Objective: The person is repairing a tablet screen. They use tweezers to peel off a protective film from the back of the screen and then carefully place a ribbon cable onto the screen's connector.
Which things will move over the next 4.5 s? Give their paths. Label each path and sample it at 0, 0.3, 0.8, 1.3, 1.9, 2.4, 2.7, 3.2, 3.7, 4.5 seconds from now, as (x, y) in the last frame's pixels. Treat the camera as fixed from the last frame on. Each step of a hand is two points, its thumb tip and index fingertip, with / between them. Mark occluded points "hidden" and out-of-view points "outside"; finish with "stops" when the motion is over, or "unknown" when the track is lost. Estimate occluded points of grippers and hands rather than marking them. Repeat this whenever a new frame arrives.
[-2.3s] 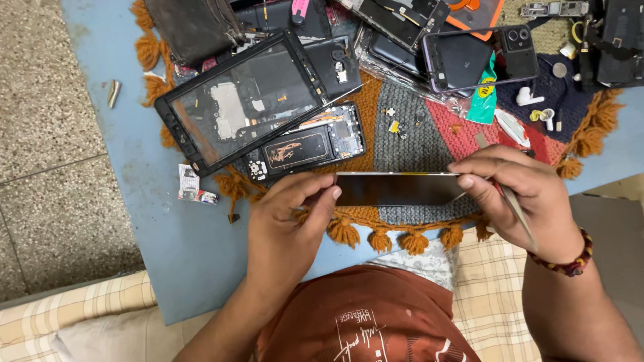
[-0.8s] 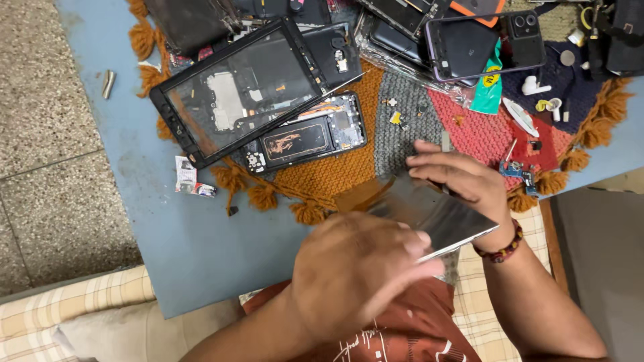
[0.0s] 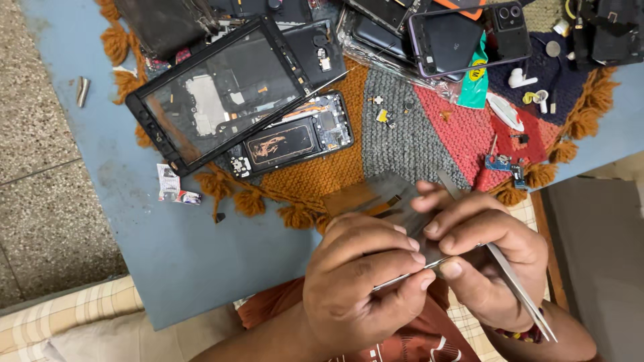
tablet LCD screen panel: (397, 216) (399, 216) (399, 213) (416, 215) (418, 208) (418, 209) (377, 198) (392, 212) (390, 212) (397, 211)
metal tweezers: (503, 263) (504, 263) (498, 258) (543, 243) (530, 232) (531, 241) (533, 249) (490, 239) (477, 245) (494, 240)
left hand: (430, 271)/(417, 259) (431, 270)/(416, 259) (424, 257)/(405, 253) (422, 252)/(395, 227) (433, 250)/(413, 222) (441, 261)/(424, 233) (419, 275)/(406, 264) (435, 273)/(422, 237) (429, 261)/(420, 235) (411, 250)/(408, 233)
right hand: (445, 264)/(446, 254) (441, 263)/(449, 258) (442, 254)/(456, 234) (473, 231)/(508, 214) (445, 221)/(486, 219) (448, 230)/(483, 217) (455, 236)/(486, 222) (445, 248)/(441, 209) (433, 251)/(431, 223) (429, 240)/(472, 222)

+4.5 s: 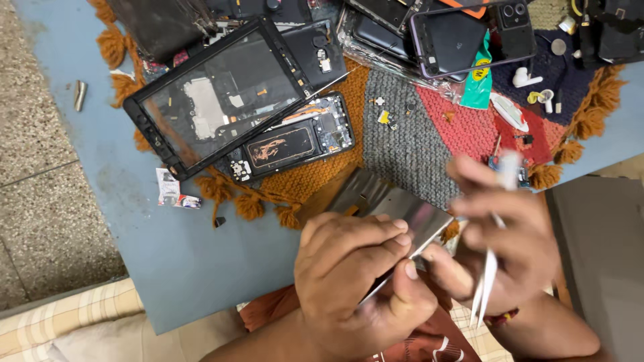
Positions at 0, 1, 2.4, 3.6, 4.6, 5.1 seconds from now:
tablet LCD screen panel: (392, 216) (366, 213) (370, 216) (394, 161) (359, 185) (346, 183)
metal tweezers: (493, 246) (467, 238) (489, 219) (541, 185) (462, 180) (493, 158)
left hand: (407, 256)/(404, 240) (383, 258)/(378, 227) (389, 252)/(384, 226) (342, 196)/(315, 138) (302, 187)/(303, 169) (273, 221)/(255, 191)
right hand: (426, 246)/(470, 228) (401, 262)/(403, 242) (416, 236)/(427, 202) (479, 160)/(481, 150) (420, 172)/(442, 136) (465, 180)/(464, 165)

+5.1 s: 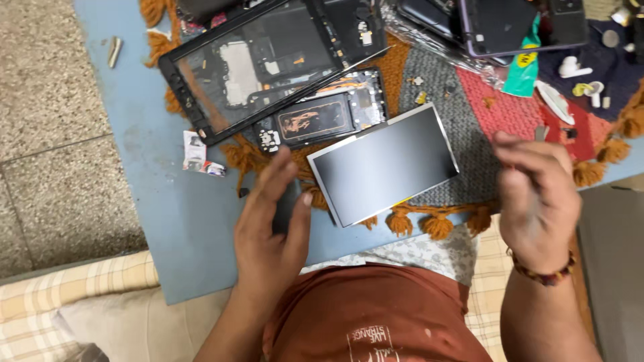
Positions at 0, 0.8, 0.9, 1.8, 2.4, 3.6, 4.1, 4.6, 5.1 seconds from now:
tablet LCD screen panel: (383, 165) (386, 166) (382, 167) (381, 169) (404, 173) (394, 186) (395, 167) (387, 157) (386, 157)
metal tweezers: (538, 151) (459, 216) (459, 212) hidden hidden (508, 185) (512, 171) (476, 186) (441, 201)
left hand: (305, 197)/(290, 164) (354, 233)/(309, 157) (354, 235)/(309, 161) (355, 238)/(327, 170) (345, 208)/(333, 179) (368, 242)/(368, 199) (378, 239)/(366, 190) (384, 239)/(354, 169) (384, 236)/(355, 168)
right hand: (506, 172)/(504, 158) (431, 205)/(446, 201) (445, 210)/(446, 206) (450, 229)/(465, 194) (474, 171)/(486, 154) (482, 199)/(487, 167) (476, 176)/(477, 156) (452, 147)/(466, 136) (417, 197)/(449, 184)

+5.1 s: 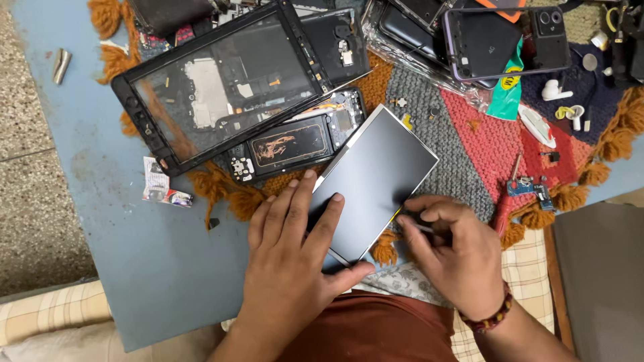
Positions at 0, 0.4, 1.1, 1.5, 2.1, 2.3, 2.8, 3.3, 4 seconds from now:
metal tweezers: (427, 229) (423, 233) (418, 235) (409, 234) (419, 235) (419, 236) (417, 238) (420, 236) (421, 231)
left hand: (368, 268)/(338, 197) (367, 267)/(343, 209) stops
right hand: (402, 224)/(435, 212) (406, 221)/(435, 214) (402, 219)/(424, 215) (405, 224)/(421, 215) (401, 219)/(431, 220) (401, 218)/(428, 220) (400, 223)/(415, 222) (400, 220)/(417, 219) (403, 218)/(416, 217)

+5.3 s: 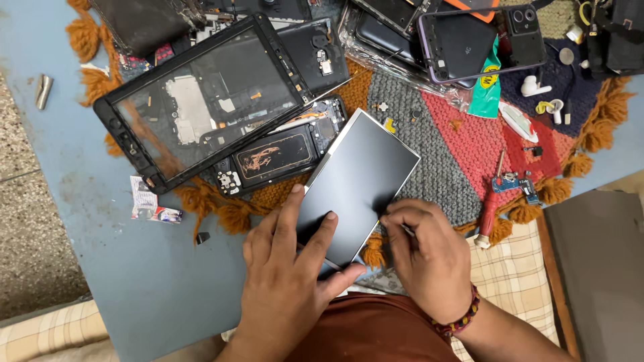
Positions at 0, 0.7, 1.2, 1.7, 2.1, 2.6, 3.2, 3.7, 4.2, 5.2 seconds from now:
metal tweezers: (406, 231) (407, 234) (409, 234) (409, 234) (408, 231) (408, 235) (428, 219) (416, 224) (415, 228) (407, 218)
right hand: (389, 222)/(397, 215) (391, 224)/(396, 219) (389, 222)/(396, 217) (391, 224)/(396, 218) (388, 223)/(401, 216) (390, 223)/(400, 219) (399, 212)/(415, 202) (390, 218)/(408, 211) (398, 218)/(402, 200) (401, 210)/(410, 204)

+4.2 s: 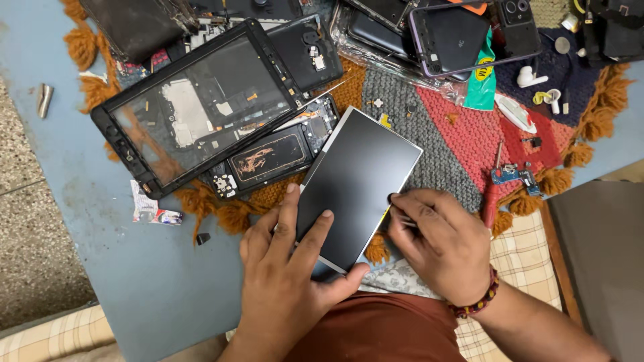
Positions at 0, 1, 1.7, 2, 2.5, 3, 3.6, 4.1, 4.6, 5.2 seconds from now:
metal tweezers: (410, 223) (402, 214) (416, 223) (411, 219) (410, 215) (420, 215) (416, 223) (404, 238) (395, 272) (468, 255)
left hand: (362, 267)/(325, 215) (368, 268)/(322, 212) (370, 270)/(322, 211) (369, 270)/(322, 212) (369, 268)/(322, 210) (367, 269)/(320, 211) (367, 269)/(320, 210) (365, 269)/(319, 212) (367, 270)/(319, 211) (358, 268)/(314, 206)
right hand: (393, 214)/(396, 196) (396, 206)/(405, 200) (395, 200)/(403, 198) (400, 198)/(406, 194) (399, 201)/(405, 196) (397, 198)/(409, 195) (398, 199)/(404, 196) (390, 209)/(398, 206) (381, 255)/(388, 244) (427, 225)/(453, 244)

